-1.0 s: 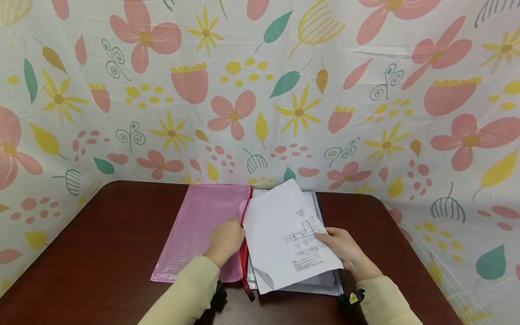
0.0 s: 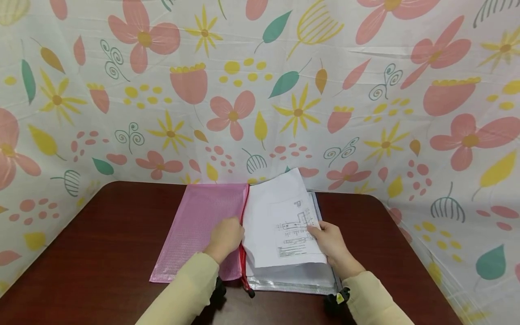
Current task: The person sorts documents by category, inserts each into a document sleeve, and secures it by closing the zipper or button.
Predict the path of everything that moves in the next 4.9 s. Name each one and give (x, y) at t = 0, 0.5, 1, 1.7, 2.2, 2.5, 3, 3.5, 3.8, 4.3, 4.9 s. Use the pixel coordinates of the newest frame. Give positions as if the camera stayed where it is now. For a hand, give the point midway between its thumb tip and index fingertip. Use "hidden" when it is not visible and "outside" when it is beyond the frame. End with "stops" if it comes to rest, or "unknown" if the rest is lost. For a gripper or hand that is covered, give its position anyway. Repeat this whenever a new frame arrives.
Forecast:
white papers with printed diagram: (282, 220) (290, 225) (293, 241) (282, 224) (276, 220) (273, 222) (274, 223) (277, 223) (276, 222) (272, 223) (265, 225)
right hand: (317, 225) (327, 233) (331, 237) (317, 223) (308, 222) (305, 224) (309, 225) (315, 223) (314, 223) (310, 225) (303, 227)

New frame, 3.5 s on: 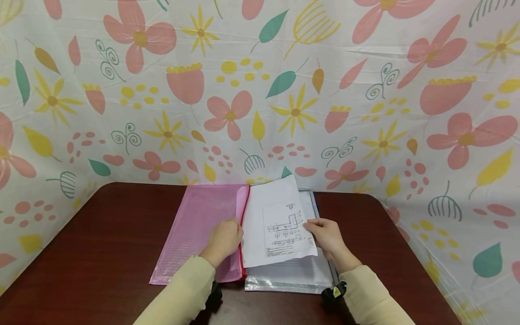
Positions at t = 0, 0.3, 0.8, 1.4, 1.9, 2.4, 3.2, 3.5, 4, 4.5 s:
pink zippered document sleeve: (203, 231) (204, 231) (204, 231) (205, 231) (207, 231) (211, 231) (214, 229) (215, 229) (216, 228) (220, 228)
white papers with printed diagram: (275, 223) (274, 222) (271, 223) (263, 226) (258, 226) (254, 227) (246, 226) (240, 226) (234, 226) (228, 227)
left hand: (246, 231) (246, 231) (246, 230) (247, 230) (250, 229) (254, 229) (255, 228) (255, 227) stops
right hand: (313, 223) (312, 223) (309, 225) (301, 227) (295, 228) (290, 228) (282, 228) (278, 229) (274, 230) (266, 230)

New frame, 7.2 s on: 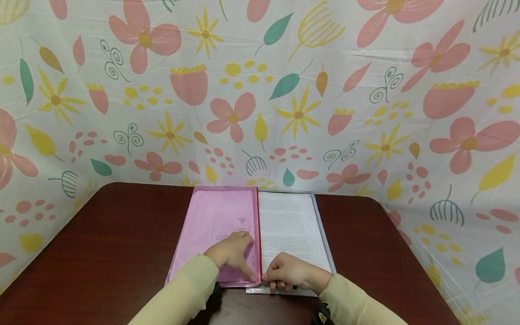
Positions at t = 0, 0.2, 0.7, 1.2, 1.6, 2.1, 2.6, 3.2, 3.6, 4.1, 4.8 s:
left hand: (264, 261) (264, 261) (264, 260) (263, 261) (263, 261) (263, 258) (259, 259) (256, 256) (254, 258) (251, 258) (249, 260)
right hand: (275, 284) (275, 281) (269, 274) (268, 265) (268, 258) (269, 252) (268, 247) (267, 239) (266, 237) (263, 233) (262, 227)

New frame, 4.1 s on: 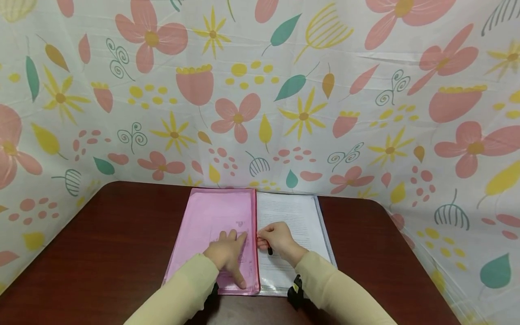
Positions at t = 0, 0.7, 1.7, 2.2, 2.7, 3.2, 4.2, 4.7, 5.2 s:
pink zippered document sleeve: (218, 238) (217, 239) (217, 239) (215, 241) (215, 241) (215, 239) (215, 239) (207, 239) (206, 239)
white papers with printed diagram: (220, 237) (220, 237) (220, 237) (220, 237) (220, 237) (220, 237) (220, 237) (210, 237) (209, 238)
left hand: (254, 259) (252, 261) (252, 261) (251, 261) (251, 263) (251, 263) (251, 263) (243, 259) (243, 259)
right hand: (266, 235) (265, 228) (264, 216) (264, 213) (264, 208) (264, 195) (268, 193) (296, 206) (323, 225)

